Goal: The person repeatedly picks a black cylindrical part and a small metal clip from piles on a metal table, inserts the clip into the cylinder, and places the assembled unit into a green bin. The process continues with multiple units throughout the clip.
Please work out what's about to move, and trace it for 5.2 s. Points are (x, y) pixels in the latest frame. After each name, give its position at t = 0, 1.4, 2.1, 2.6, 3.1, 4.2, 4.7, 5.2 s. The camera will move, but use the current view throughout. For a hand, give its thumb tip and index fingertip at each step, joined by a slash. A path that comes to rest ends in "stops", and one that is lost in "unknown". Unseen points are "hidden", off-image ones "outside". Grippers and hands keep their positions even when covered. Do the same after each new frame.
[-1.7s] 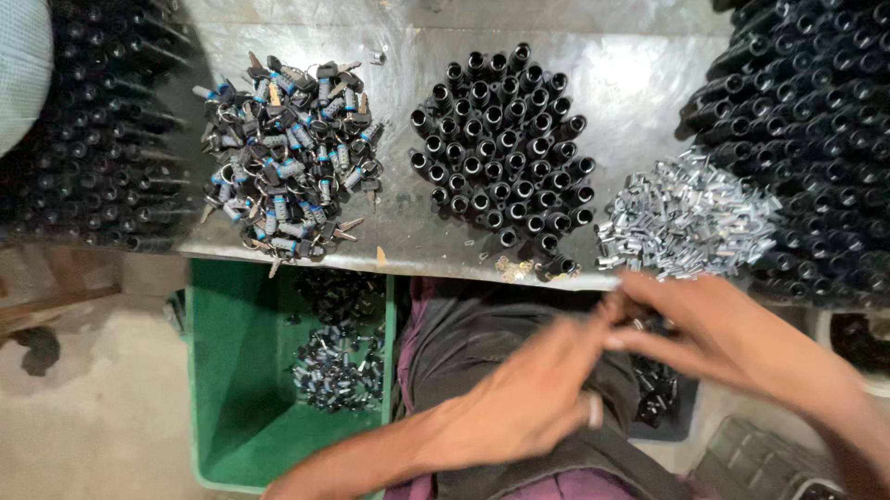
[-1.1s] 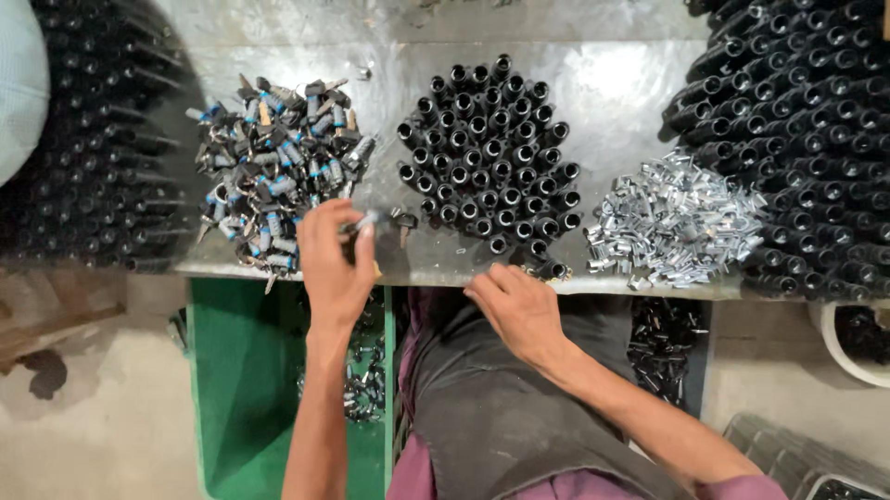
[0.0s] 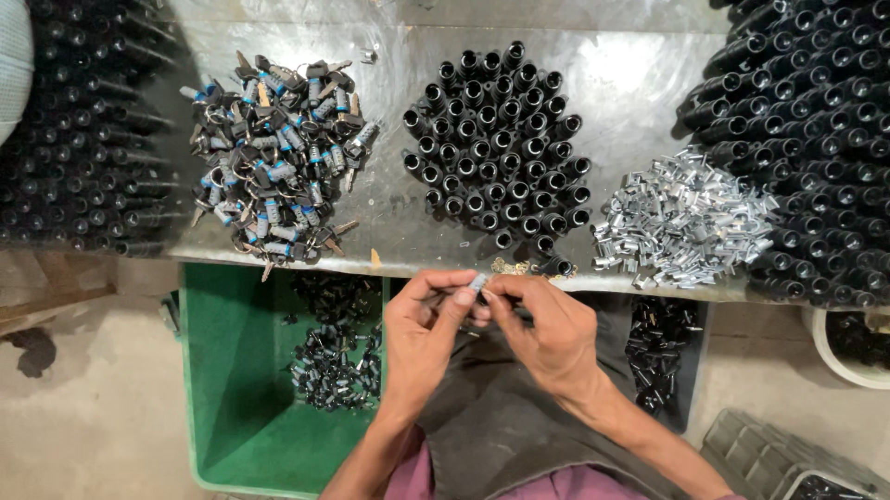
grey lock core with key: (477, 283) (496, 289) hidden hidden hidden hidden hidden hidden
black cylindrical housing: (503, 239) (481, 292) hidden hidden hidden hidden hidden hidden
grey lock core with key: (362, 139) (362, 139) (362, 139) (365, 189) (471, 285) (562, 289) hidden hidden
black cylindrical housing: hidden (489, 221) (489, 221) (489, 221) (489, 221) (488, 229) (486, 291) hidden
left hand: (467, 293)/(470, 275) (480, 294)/(498, 268) (406, 206)/(421, 191) (383, 191)/(365, 182) (457, 290)/(471, 278) (501, 236)/(491, 235) (475, 291)/(501, 266) (568, 388)/(578, 339)
right hand: (493, 296)/(500, 281) (499, 301)/(515, 287) (581, 368)/(565, 330) (489, 287)/(473, 264) (501, 284)/(488, 269) (562, 285)/(545, 278) (506, 304)/(504, 284) (615, 344)/(609, 308)

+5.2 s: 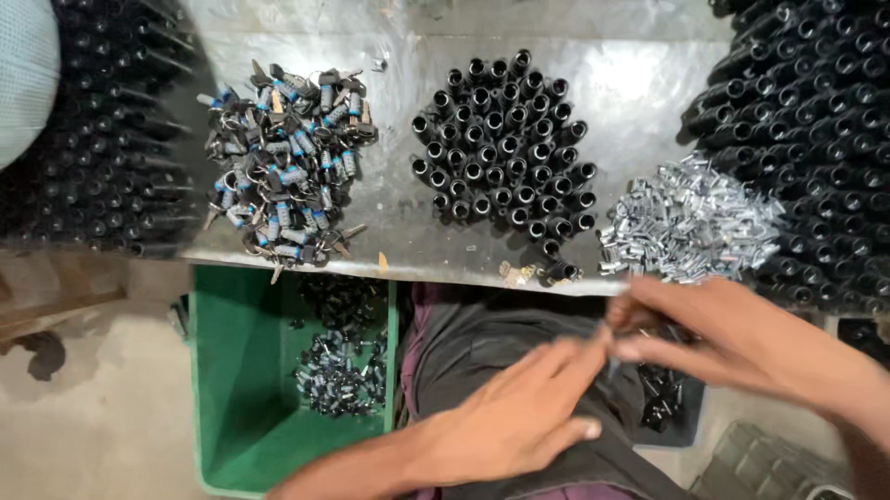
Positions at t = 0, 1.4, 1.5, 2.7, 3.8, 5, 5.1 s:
grey lock core with key: hidden (436, 274) (433, 287) (507, 309) (489, 289) hidden hidden
black cylindrical housing: hidden (461, 211) (461, 211) (461, 211) (462, 287) hidden hidden
left hand: (573, 391)/(584, 342) (426, 251)/(427, 287) (435, 253)/(442, 294) (494, 321)/(474, 290) (471, 294)/(478, 267) (363, 206)/(355, 179) (362, 211)/(354, 193)
right hand: (621, 349)/(615, 313) (503, 285)/(500, 273) (503, 288)/(500, 277) (522, 305)/(513, 295) (503, 298)/(498, 284) (504, 325)/(501, 292) (478, 299)/(481, 268)

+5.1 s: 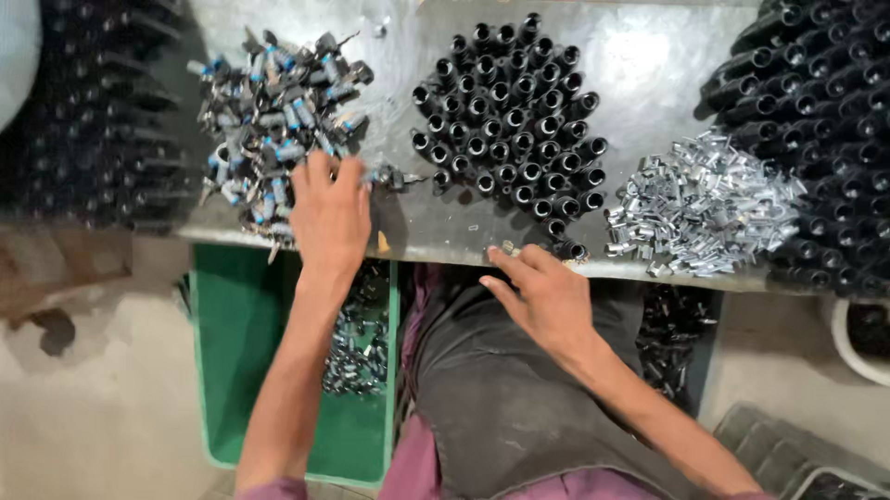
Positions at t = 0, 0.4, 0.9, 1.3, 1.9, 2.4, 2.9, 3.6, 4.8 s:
grey lock core with key: (375, 176) (420, 251) (479, 269) (513, 284) (582, 309) (555, 296) (586, 278) hidden hidden
black cylindrical housing: hidden (556, 228) (556, 228) (556, 228) (556, 279) (531, 294) (565, 282) hidden hidden
grey lock core with key: hidden hidden hidden hidden hidden hidden hidden (399, 180) (535, 277)
left hand: (362, 189)/(353, 170) (415, 263)/(426, 249) (473, 283)/(479, 263) (511, 300)/(510, 284) (557, 292)/(551, 271) (522, 285)/(548, 266) (549, 298)/(567, 244) (399, 183)/(400, 145) (532, 295)/(531, 279)
right hand: (480, 281)/(485, 249) (494, 277)/(497, 269) (506, 270)/(511, 258) (526, 291)/(527, 280) (598, 302)/(577, 291) (544, 302)/(554, 285) (570, 287)/(576, 269) (677, 346)/(660, 351) (547, 284)/(560, 273)

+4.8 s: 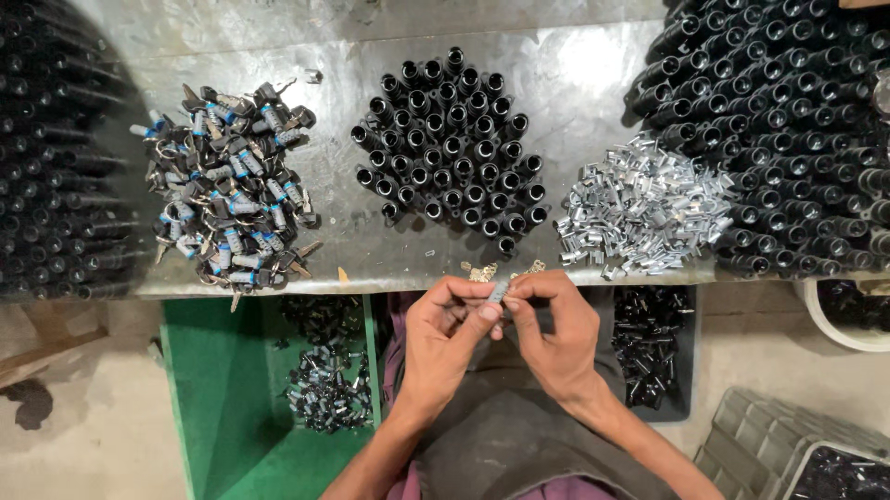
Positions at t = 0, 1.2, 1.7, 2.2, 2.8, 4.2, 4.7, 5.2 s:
grey lock core with key: (498, 292) (527, 306) (567, 296) hidden hidden hidden hidden hidden
black cylindrical housing: (508, 246) (494, 304) (534, 311) (568, 332) hidden hidden hidden hidden
grey lock core with key: hidden hidden hidden hidden (244, 149) (495, 285) (561, 290) (516, 289)
black cylindrical housing: hidden hidden hidden (489, 226) (489, 226) (489, 226) (503, 277) (480, 279)
left hand: (497, 310)/(494, 294) (484, 300)/(500, 275) (541, 364)/(548, 281) (264, 120)/(286, 94) (233, 128)/(240, 133) (484, 295)/(493, 284) (508, 278)/(494, 269) (468, 291)/(459, 266)
right hand: (510, 297)/(521, 285) (497, 308)/(519, 289) (548, 296)/(550, 296) (554, 288)/(540, 305) (519, 304)/(517, 278) (512, 288)/(522, 279) (567, 289)/(547, 279) (529, 296)/(500, 275)

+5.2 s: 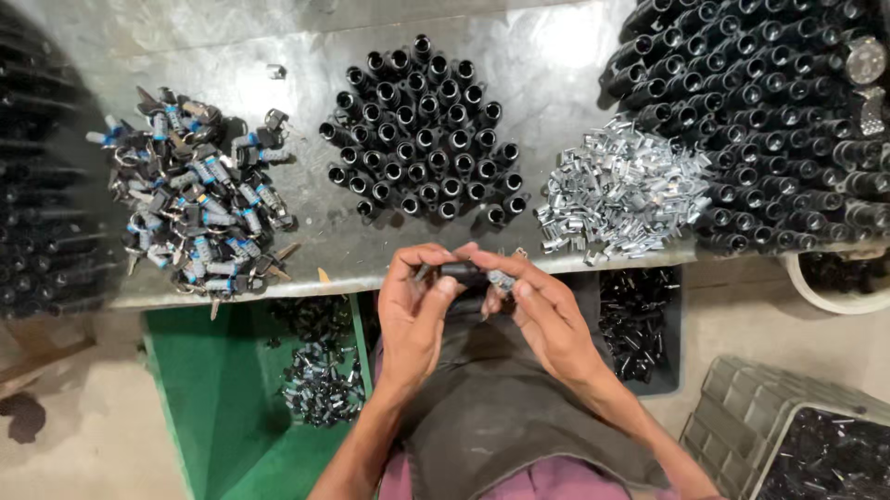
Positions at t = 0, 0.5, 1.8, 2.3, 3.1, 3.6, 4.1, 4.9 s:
grey lock core with key: (501, 281) (467, 293) hidden hidden hidden hidden hidden hidden
black cylindrical housing: (463, 274) (441, 289) hidden hidden hidden hidden hidden hidden
grey lock core with key: hidden hidden hidden (286, 171) (442, 304) (488, 291) (510, 296) (506, 284)
black cylindrical housing: (495, 215) (495, 215) (495, 215) (495, 215) (495, 215) (495, 215) (495, 215) (467, 279)
left hand: (453, 285)/(442, 261) (451, 300)/(461, 255) (252, 207)/(243, 185) (296, 151)/(291, 131) (428, 308)/(435, 299) (478, 303)/(480, 286) (505, 308)/(504, 297) (474, 293)/(474, 263)
right hand: (514, 287)/(484, 268) (489, 297)/(479, 286) (442, 265)/(426, 221) (438, 255)/(421, 223) (527, 321)/(522, 299) (507, 294)/(515, 285) (524, 298)/(535, 279) (528, 286)/(493, 269)

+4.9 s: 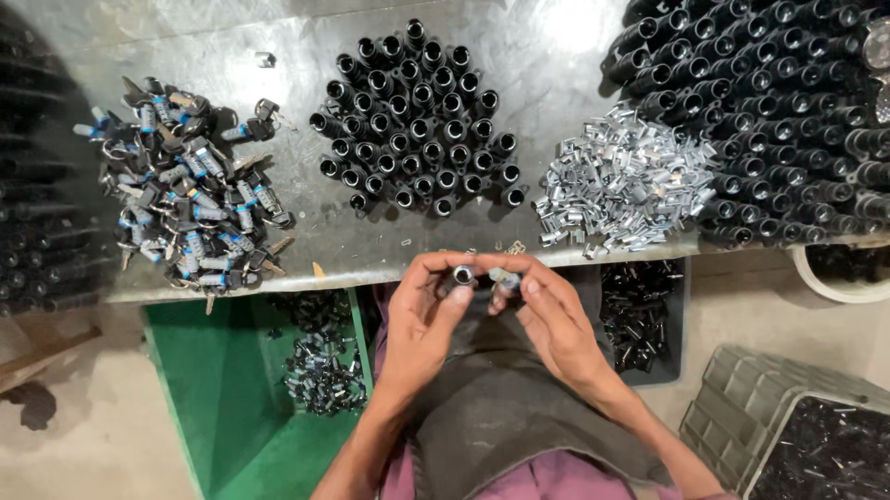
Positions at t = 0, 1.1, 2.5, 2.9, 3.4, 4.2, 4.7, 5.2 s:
grey lock core with key: (239, 132) (239, 132) (240, 134) (229, 182) (467, 273) (504, 277) (509, 292) (527, 278)
black cylindrical housing: hidden (446, 206) (446, 206) (446, 206) (446, 206) (446, 206) (446, 206) (462, 234)
left hand: (471, 289)/(471, 258) (354, 257)/(384, 221) (246, 135)/(234, 103) (251, 176)/(237, 159) (454, 283)/(463, 262) (493, 293)/(494, 274) (501, 307)/(498, 285) (472, 245)/(457, 235)
right hand: (526, 281)/(491, 264) (589, 328)/(580, 294) (639, 191)/(635, 186) (545, 251)/(541, 241) (489, 274)/(495, 261) (519, 287)/(530, 281) (518, 297)/(518, 281) (538, 260)/(521, 257)

